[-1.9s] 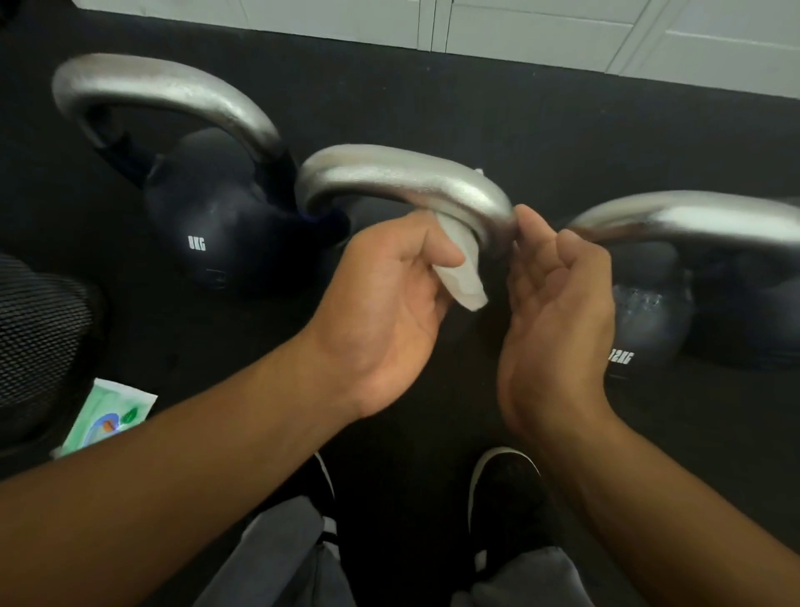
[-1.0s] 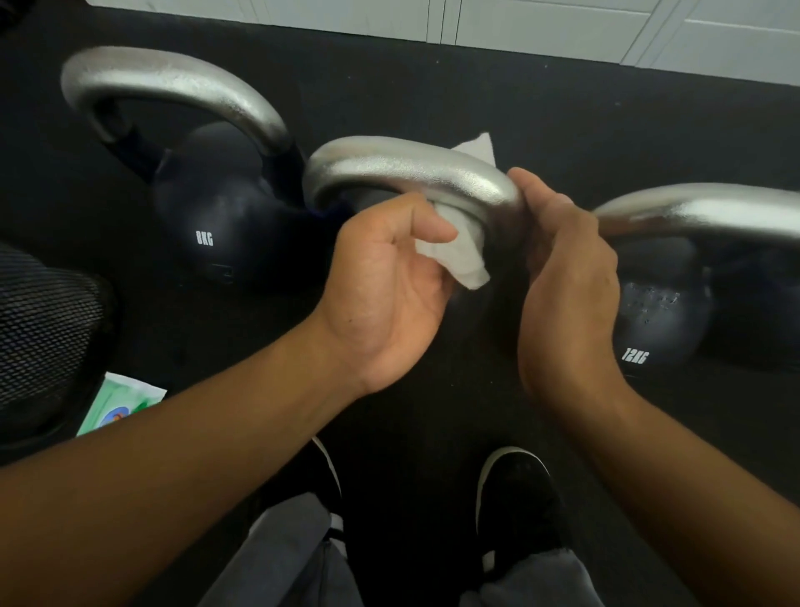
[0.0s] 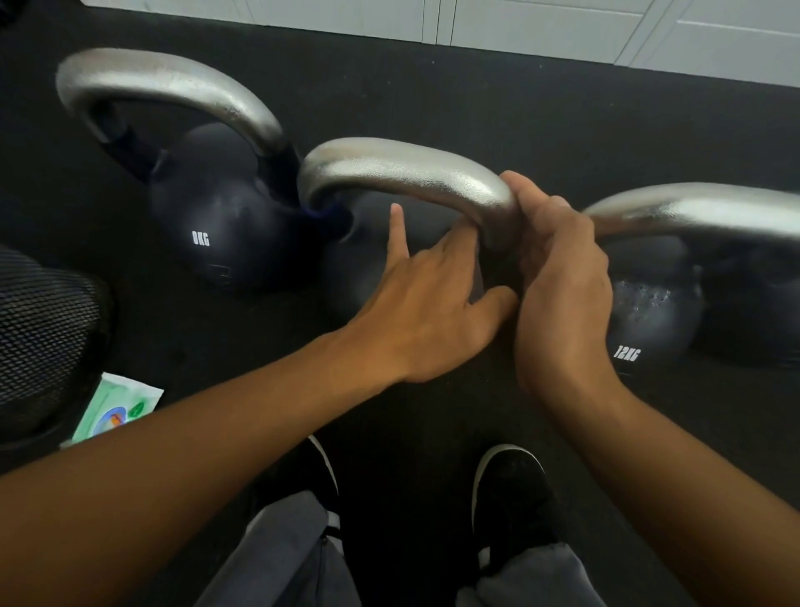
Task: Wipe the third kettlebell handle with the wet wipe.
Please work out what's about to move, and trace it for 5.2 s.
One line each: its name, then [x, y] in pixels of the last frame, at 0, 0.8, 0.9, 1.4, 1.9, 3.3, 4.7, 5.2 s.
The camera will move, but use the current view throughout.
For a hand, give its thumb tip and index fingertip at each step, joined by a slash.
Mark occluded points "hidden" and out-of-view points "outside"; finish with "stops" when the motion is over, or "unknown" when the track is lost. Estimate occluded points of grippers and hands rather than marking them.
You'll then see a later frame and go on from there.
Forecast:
white wet wipe: [478, 278] [484, 286] [483, 285] [484, 285] [486, 281] [469, 277] [507, 234] [519, 213]
left hand: [512, 283]/[499, 229] [501, 329]/[481, 227] [501, 316]/[481, 225] [501, 333]/[486, 232] [502, 331]/[495, 235] [495, 313]/[501, 232] [376, 276]/[354, 191] [381, 266]/[343, 163]
right hand: [559, 210]/[508, 171] [556, 209]/[507, 176] [553, 209]/[500, 179] [553, 211]/[509, 178] [549, 219]/[511, 176] [539, 225]/[509, 188] [413, 310]/[496, 231] [419, 297]/[501, 214]

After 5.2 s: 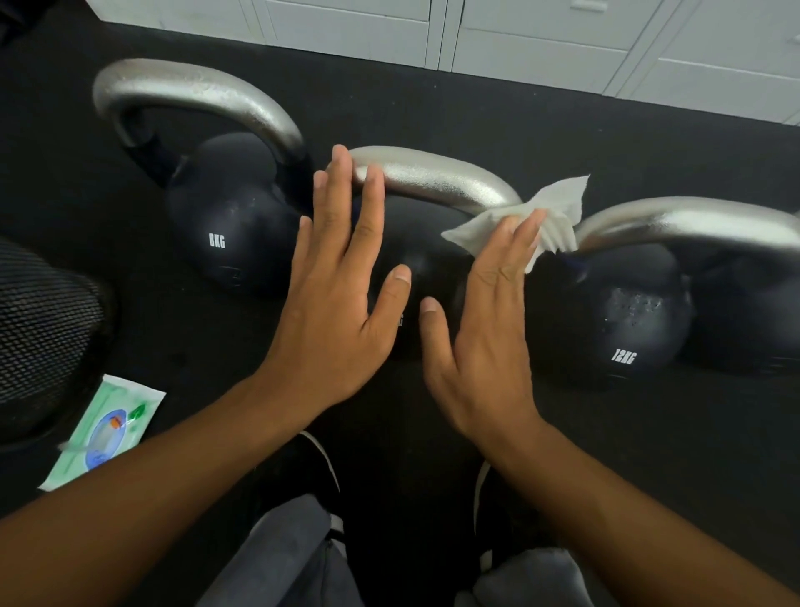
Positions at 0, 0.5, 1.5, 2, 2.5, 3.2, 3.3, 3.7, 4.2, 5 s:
white wet wipe: [528, 220] [520, 235] [521, 233] [523, 217] [520, 202] [482, 175] [447, 162] [472, 169] [458, 162] [373, 153]
left hand: [398, 267]/[367, 170] [398, 270]/[363, 172] [393, 277]/[360, 173] [385, 278]/[352, 177] [375, 283]/[343, 181] [380, 278]/[343, 181] [380, 275]/[341, 183] [372, 269]/[339, 184] [421, 259]/[400, 162] [384, 263]/[357, 181]
right hand: [432, 297]/[511, 221] [434, 314]/[501, 242] [448, 312]/[504, 240] [447, 298]/[497, 228] [448, 298]/[491, 224] [414, 285]/[452, 203] [396, 279]/[420, 192] [418, 285]/[447, 197] [436, 282]/[441, 197] [462, 281]/[464, 176]

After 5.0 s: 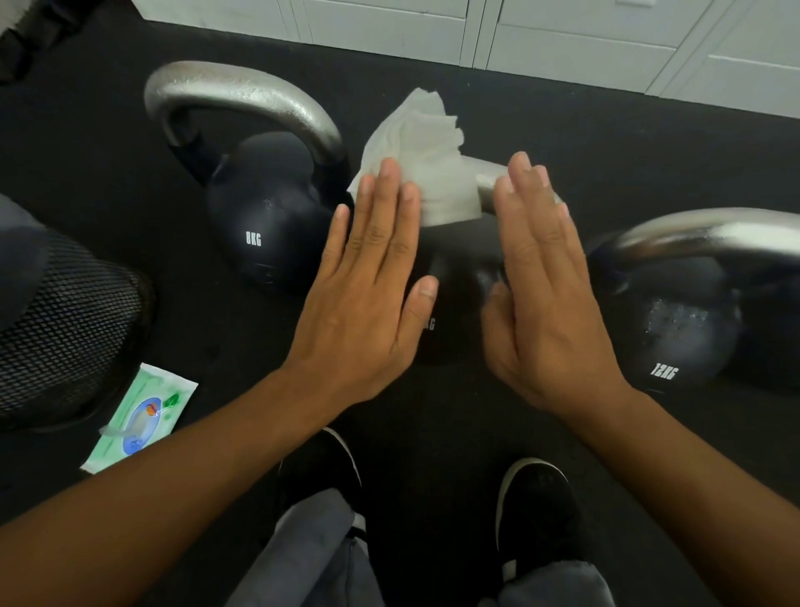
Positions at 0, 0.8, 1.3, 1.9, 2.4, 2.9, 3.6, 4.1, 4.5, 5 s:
white wet wipe: [416, 158] [453, 156] [381, 171] [367, 214] [365, 222] [420, 163] [395, 154] [406, 152] [428, 151] [418, 143]
left hand: [423, 269]/[398, 185] [460, 271]/[435, 186] [405, 269]/[369, 193] [394, 289]/[371, 227] [390, 293]/[370, 233] [411, 252]/[389, 173] [350, 153]/[380, 194] [361, 143]/[394, 183] [373, 122]/[430, 159] [353, 116]/[424, 156]
right hand: [500, 289]/[510, 182] [493, 274]/[507, 184] [498, 288]/[504, 177] [497, 289]/[505, 176] [496, 291]/[504, 177] [491, 290]/[503, 180] [492, 290]/[502, 179] [470, 264]/[486, 156] [480, 266]/[491, 160] [488, 269]/[495, 163]

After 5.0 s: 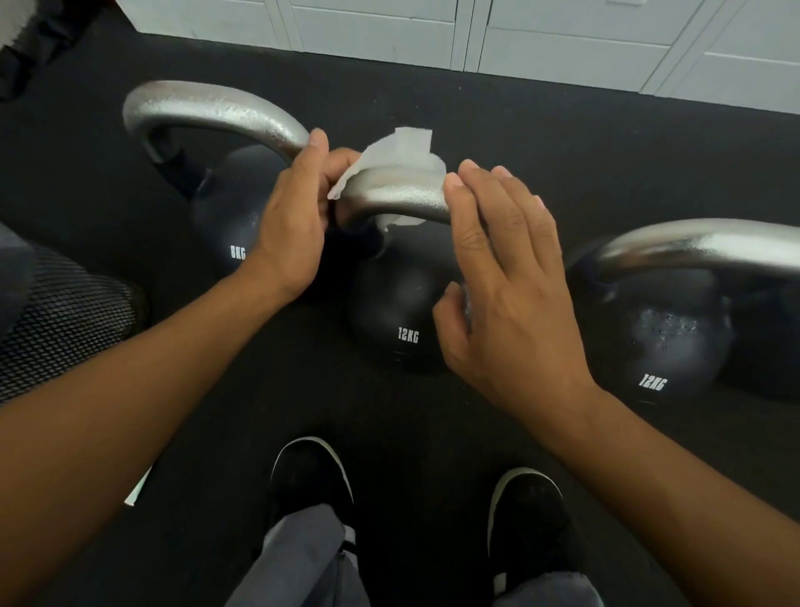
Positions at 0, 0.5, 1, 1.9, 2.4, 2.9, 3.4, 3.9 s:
white wet wipe: [392, 158] [413, 161] [422, 167] [439, 180] [435, 193] [438, 200] [460, 193] [464, 188]
left hand: [325, 133]/[399, 171] [341, 124]/[408, 164] [360, 112]/[424, 162] [393, 148]/[410, 184] [401, 169]/[411, 107] [400, 201]/[389, 156] [407, 205]/[391, 164] [408, 206]/[392, 164]
right hand: [467, 283]/[468, 177] [471, 282]/[472, 178] [472, 284]/[476, 181] [474, 291]/[481, 184] [450, 203]/[462, 109] [414, 193]/[422, 176] [436, 186]/[444, 181] [436, 190]/[443, 183]

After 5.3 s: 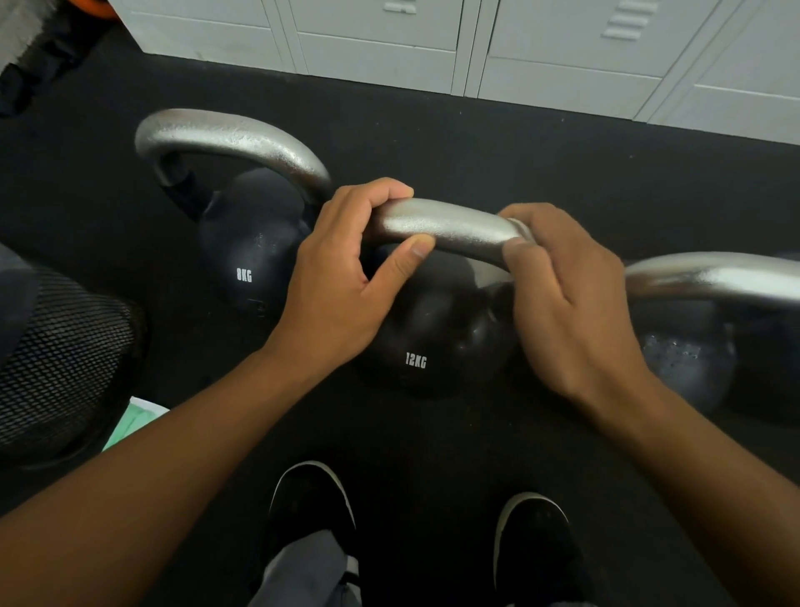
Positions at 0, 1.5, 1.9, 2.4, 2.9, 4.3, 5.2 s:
white wet wipe: [502, 257] [544, 292] [541, 241] [530, 224] [534, 220] [439, 225] [481, 232]
left hand: [417, 237]/[402, 194] [417, 232]/[399, 192] [417, 233]/[399, 191] [417, 235]/[399, 193] [418, 234]/[400, 192] [415, 237]/[402, 193] [449, 250]/[457, 191]
right hand: [519, 236]/[490, 242] [529, 324]/[556, 261] [544, 283]/[540, 236] [532, 282]/[541, 227] [488, 298]/[526, 220] [436, 244]/[466, 184] [510, 216]/[519, 134]

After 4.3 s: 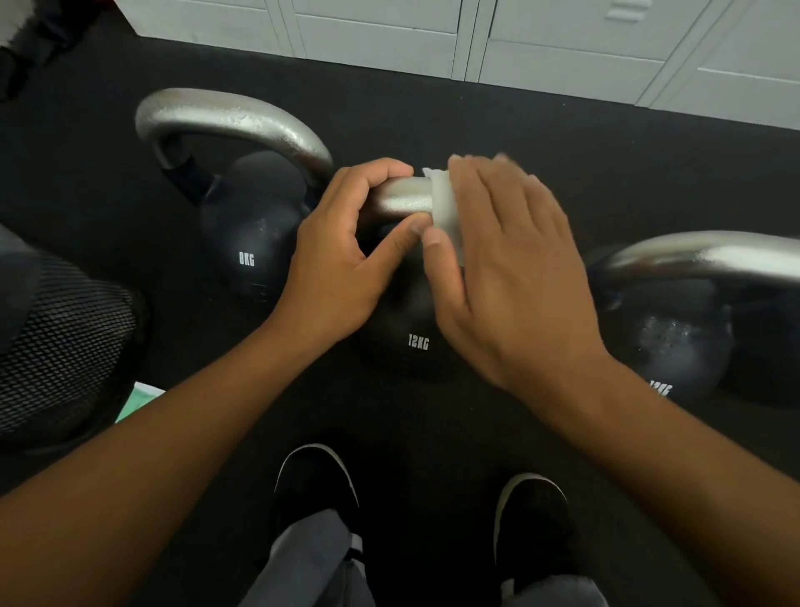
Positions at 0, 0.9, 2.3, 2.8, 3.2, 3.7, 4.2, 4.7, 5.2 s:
white wet wipe: [442, 204] [484, 211] [453, 179] [421, 187] [451, 195] [397, 191] [360, 220] [410, 177] [380, 182]
left hand: [418, 217]/[405, 173] [453, 229]/[460, 170] [423, 181]/[424, 185] [397, 188]/[412, 178] [417, 204]/[425, 168] [373, 203]/[390, 175] [343, 198]/[371, 194] [378, 182]/[401, 181] [352, 189]/[390, 205]
right hand: [440, 222]/[469, 163] [514, 193]/[523, 112] [503, 215]/[501, 163] [492, 221]/[499, 166] [485, 228]/[486, 177] [479, 233]/[499, 171] [473, 235]/[497, 174] [473, 238]/[497, 174] [478, 242]/[505, 166]

